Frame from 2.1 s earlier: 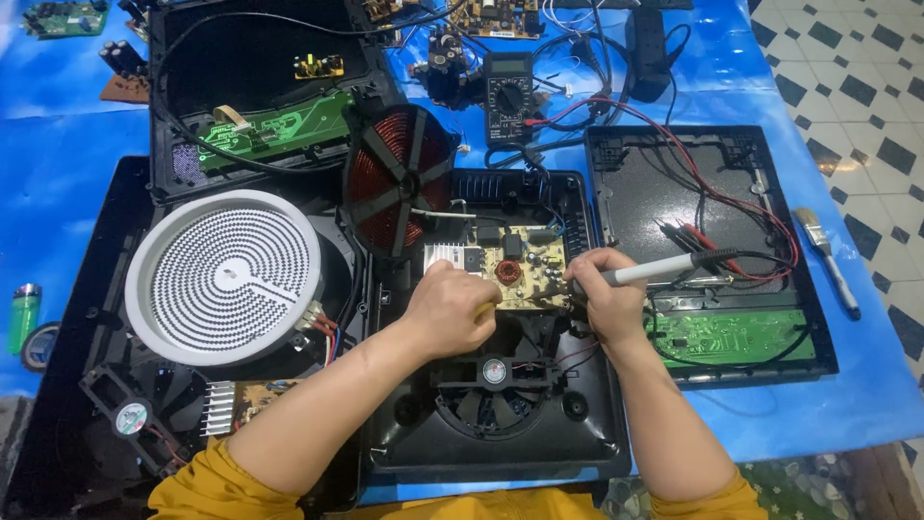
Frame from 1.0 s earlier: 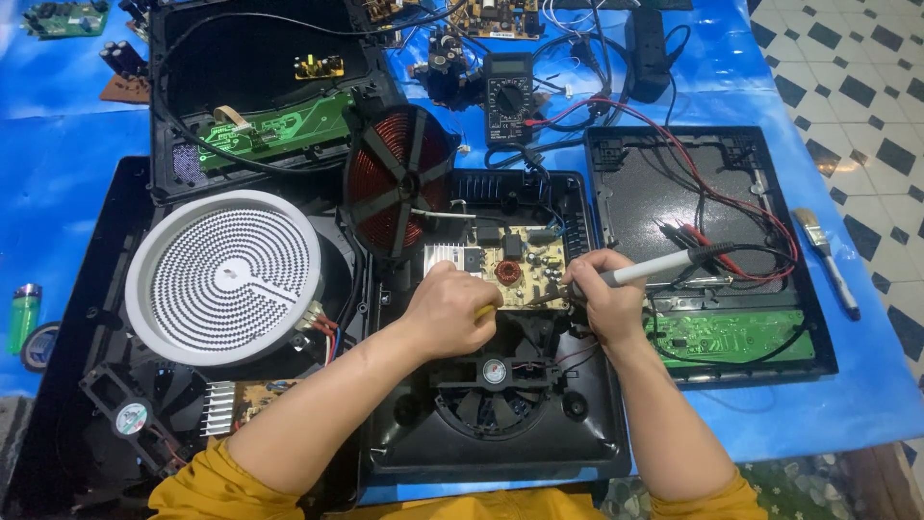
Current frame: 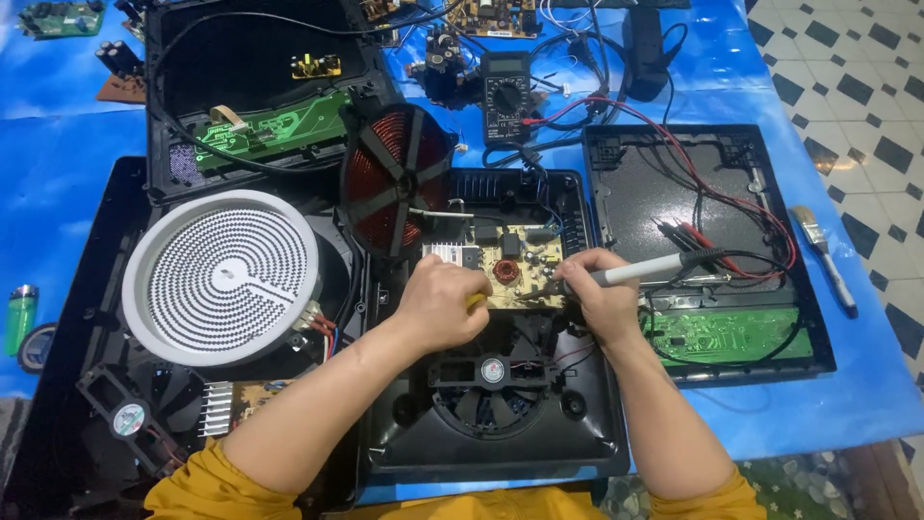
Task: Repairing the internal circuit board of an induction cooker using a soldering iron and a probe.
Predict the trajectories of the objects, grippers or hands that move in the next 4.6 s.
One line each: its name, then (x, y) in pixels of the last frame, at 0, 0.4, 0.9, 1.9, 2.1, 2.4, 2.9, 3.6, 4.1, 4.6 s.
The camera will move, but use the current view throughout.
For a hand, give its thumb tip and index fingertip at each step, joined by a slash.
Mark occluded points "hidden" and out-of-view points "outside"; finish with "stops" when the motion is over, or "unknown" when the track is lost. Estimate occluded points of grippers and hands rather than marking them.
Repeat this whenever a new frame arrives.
white-handled soldering iron: (627, 273) (626, 272) (629, 273) (652, 273) (645, 274) (635, 283) (635, 282) (646, 287) (631, 288) (649, 279)
left hand: (478, 303)/(485, 300) (478, 305)/(486, 299) (479, 306)/(487, 299) (485, 307)/(492, 299) (487, 307)/(493, 301) (489, 308)/(495, 304) (491, 311)/(496, 305) (493, 305)/(499, 299) (494, 303)/(501, 295) (496, 294)/(505, 290)
right hand: (560, 260)/(563, 277) (558, 261)/(561, 276) (561, 260)/(563, 278) (591, 254)/(589, 277) (585, 258)/(583, 278) (579, 260)/(577, 283) (577, 260)/(577, 283) (590, 257)/(587, 279) (576, 262)/(574, 283) (595, 257)/(588, 276)

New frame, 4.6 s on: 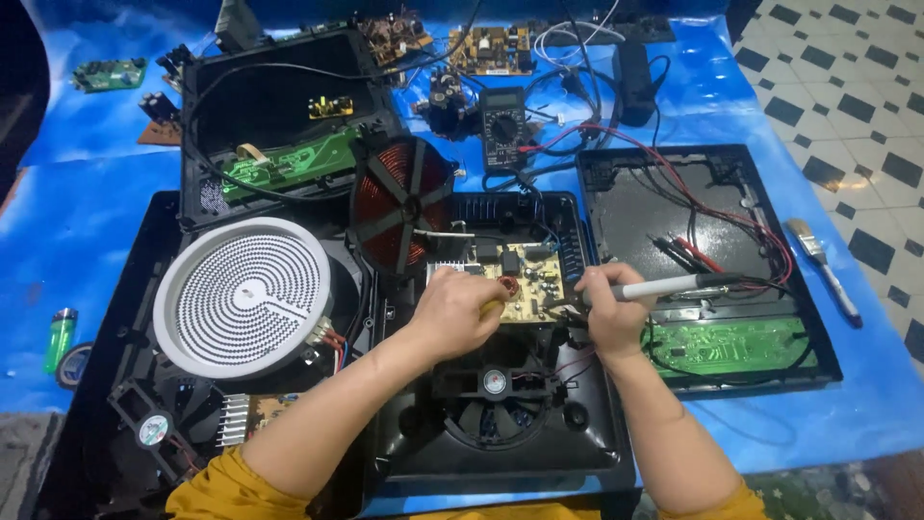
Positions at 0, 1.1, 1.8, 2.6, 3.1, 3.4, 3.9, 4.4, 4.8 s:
yellow-handled probe tool: (492, 308) (510, 311) (506, 305) (509, 304) (511, 306) (511, 306) (513, 307) (511, 308) (517, 317)
left hand: (497, 307)/(505, 304) (511, 313)/(516, 309) (510, 307)/(516, 301) (508, 302)/(518, 299) (509, 302)/(517, 298) (509, 303)/(517, 299) (514, 308)/(520, 302) (516, 313)/(519, 306) (515, 317)/(526, 317)

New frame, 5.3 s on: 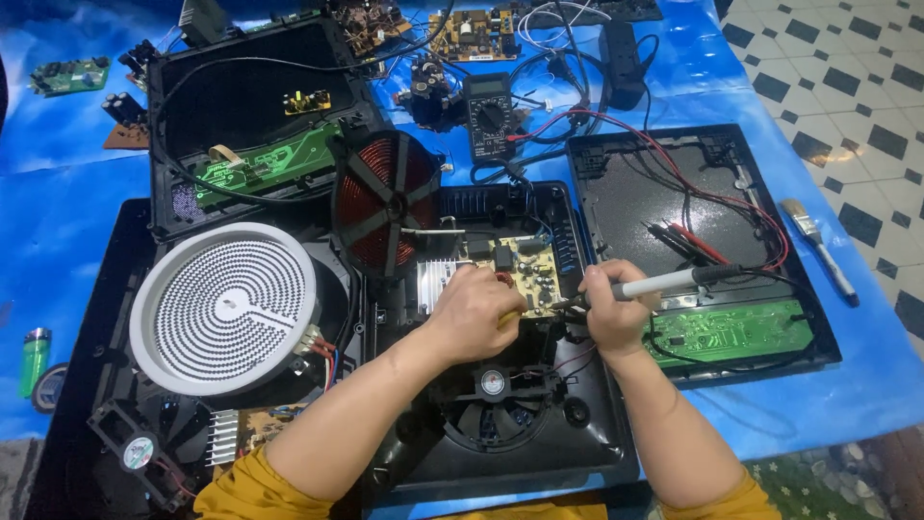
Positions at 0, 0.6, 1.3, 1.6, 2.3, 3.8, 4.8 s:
white-handled soldering iron: (640, 287) (638, 287) (648, 286) (630, 299) (628, 302) (640, 303) (642, 305)

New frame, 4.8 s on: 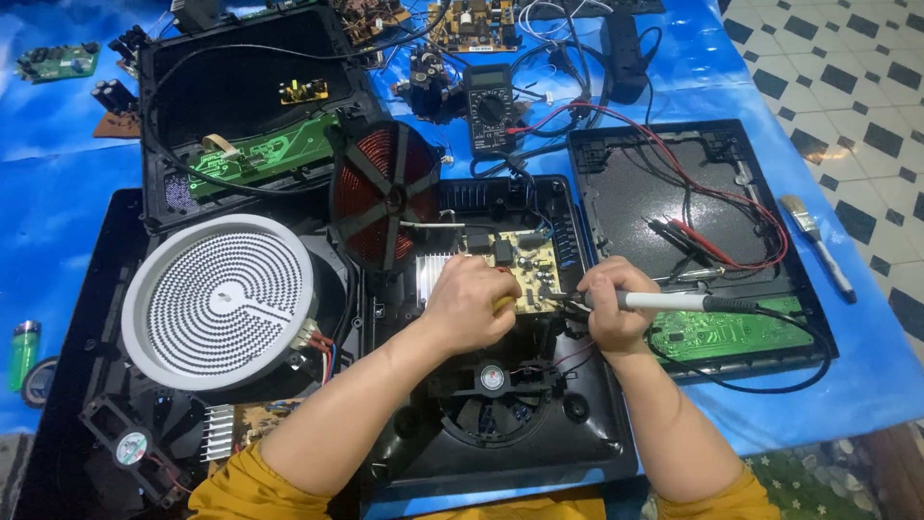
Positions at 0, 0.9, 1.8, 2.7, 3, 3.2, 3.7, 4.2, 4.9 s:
white-handled soldering iron: (645, 300) (641, 300) (643, 289) (627, 290) stops
right hand: (596, 268)/(589, 295) (593, 267)/(587, 295) (593, 266)/(586, 294) (570, 269)/(567, 291) stops

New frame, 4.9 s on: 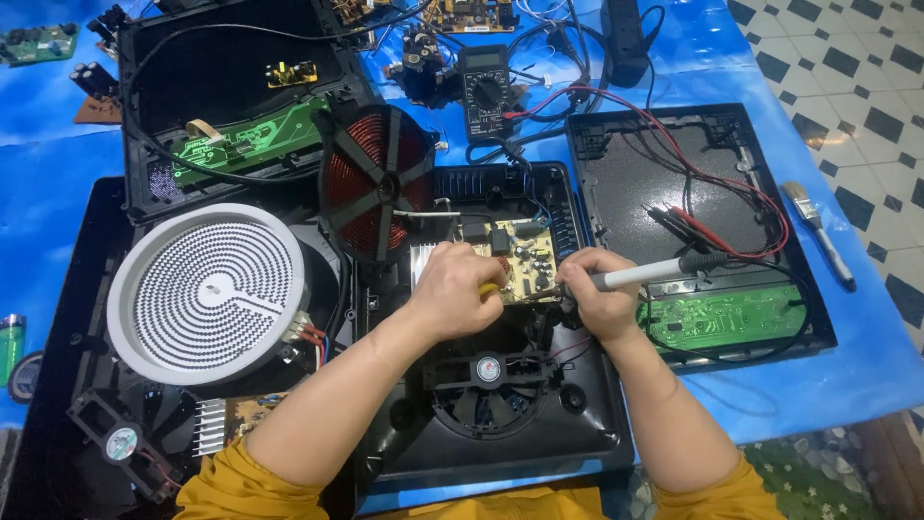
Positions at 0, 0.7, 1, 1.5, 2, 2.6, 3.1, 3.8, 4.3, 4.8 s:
yellow-handled probe tool: (488, 289) (485, 286) (485, 286) (486, 286) (485, 286) (484, 288) (485, 288) (478, 283) stops
right hand: (563, 257)/(564, 281) (564, 260)/(563, 281) (556, 262)/(558, 282) (552, 262)/(559, 280) (557, 262)/(561, 283) (556, 263)/(559, 284) (556, 262)/(558, 284) (550, 266)/(555, 282) stops

